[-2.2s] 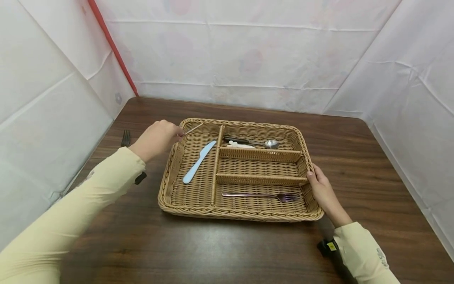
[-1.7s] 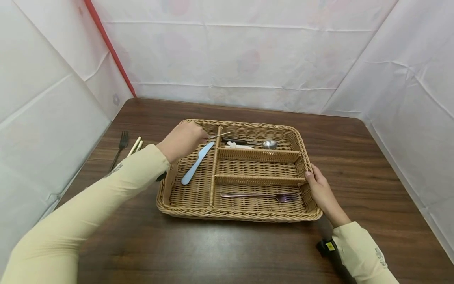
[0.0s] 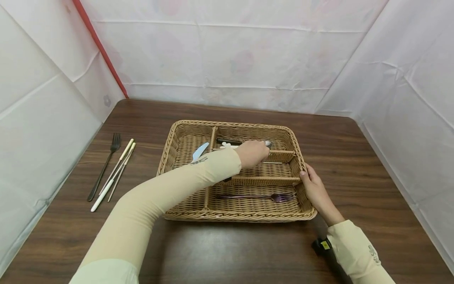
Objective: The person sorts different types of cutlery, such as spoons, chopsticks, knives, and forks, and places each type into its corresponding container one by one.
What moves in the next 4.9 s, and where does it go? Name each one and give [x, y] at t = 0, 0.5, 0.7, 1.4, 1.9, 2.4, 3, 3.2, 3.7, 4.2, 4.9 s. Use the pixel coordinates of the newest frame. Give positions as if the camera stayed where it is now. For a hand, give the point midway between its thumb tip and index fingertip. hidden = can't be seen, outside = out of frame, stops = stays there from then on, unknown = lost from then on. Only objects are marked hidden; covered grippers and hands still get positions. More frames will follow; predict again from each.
white-handled metal chopstick: [254, 163] [251, 165] [249, 166] [247, 170] [246, 172] stops
white-handled metal chopstick: [109, 185] [109, 185] [109, 185] [109, 185] [109, 185] [109, 185] [109, 185] [109, 185] [101, 186] [113, 160] [168, 139]
left hand: [255, 163] [253, 163] [252, 164] [255, 167] [254, 166] [229, 150] [129, 150] [111, 162] [105, 169] [110, 159] [173, 137]

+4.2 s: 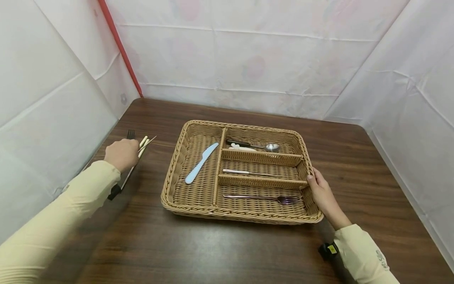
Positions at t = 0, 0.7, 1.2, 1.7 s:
white-handled metal chopstick: [133, 155] [185, 138] [221, 146] hidden
left hand: [128, 155] [186, 137] [221, 145] unknown

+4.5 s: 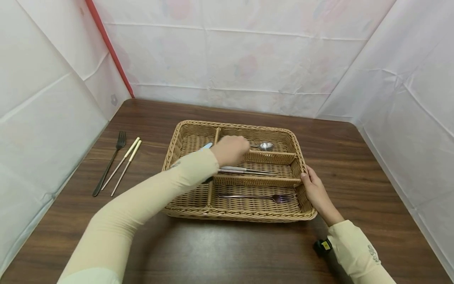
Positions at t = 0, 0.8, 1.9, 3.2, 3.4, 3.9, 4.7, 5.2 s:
cream-handled metal chopstick: [121, 163] [121, 163] [124, 160] [185, 137] [202, 137] [236, 149] [251, 168] [248, 170]
left hand: [233, 155] [129, 144] [114, 163] [177, 138] [193, 139] [226, 150] [247, 168] [245, 169]

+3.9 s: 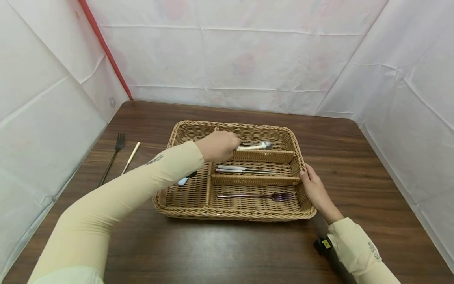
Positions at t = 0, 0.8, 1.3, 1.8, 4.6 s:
cream-handled metal chopstick: [233, 149] [250, 167] [246, 169] stops
dark metal fork: [111, 163] [111, 163] [111, 163] [111, 163] [106, 154]
left hand: [224, 150] [245, 167] [244, 168] [242, 167] [101, 154]

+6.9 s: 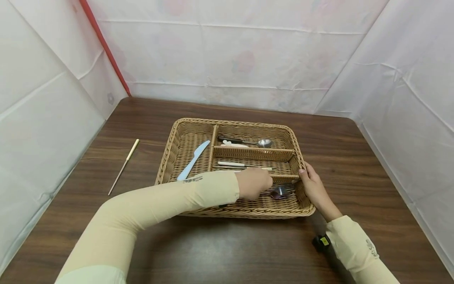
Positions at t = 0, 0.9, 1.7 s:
dark metal fork: [255, 189] [253, 199] [254, 199]

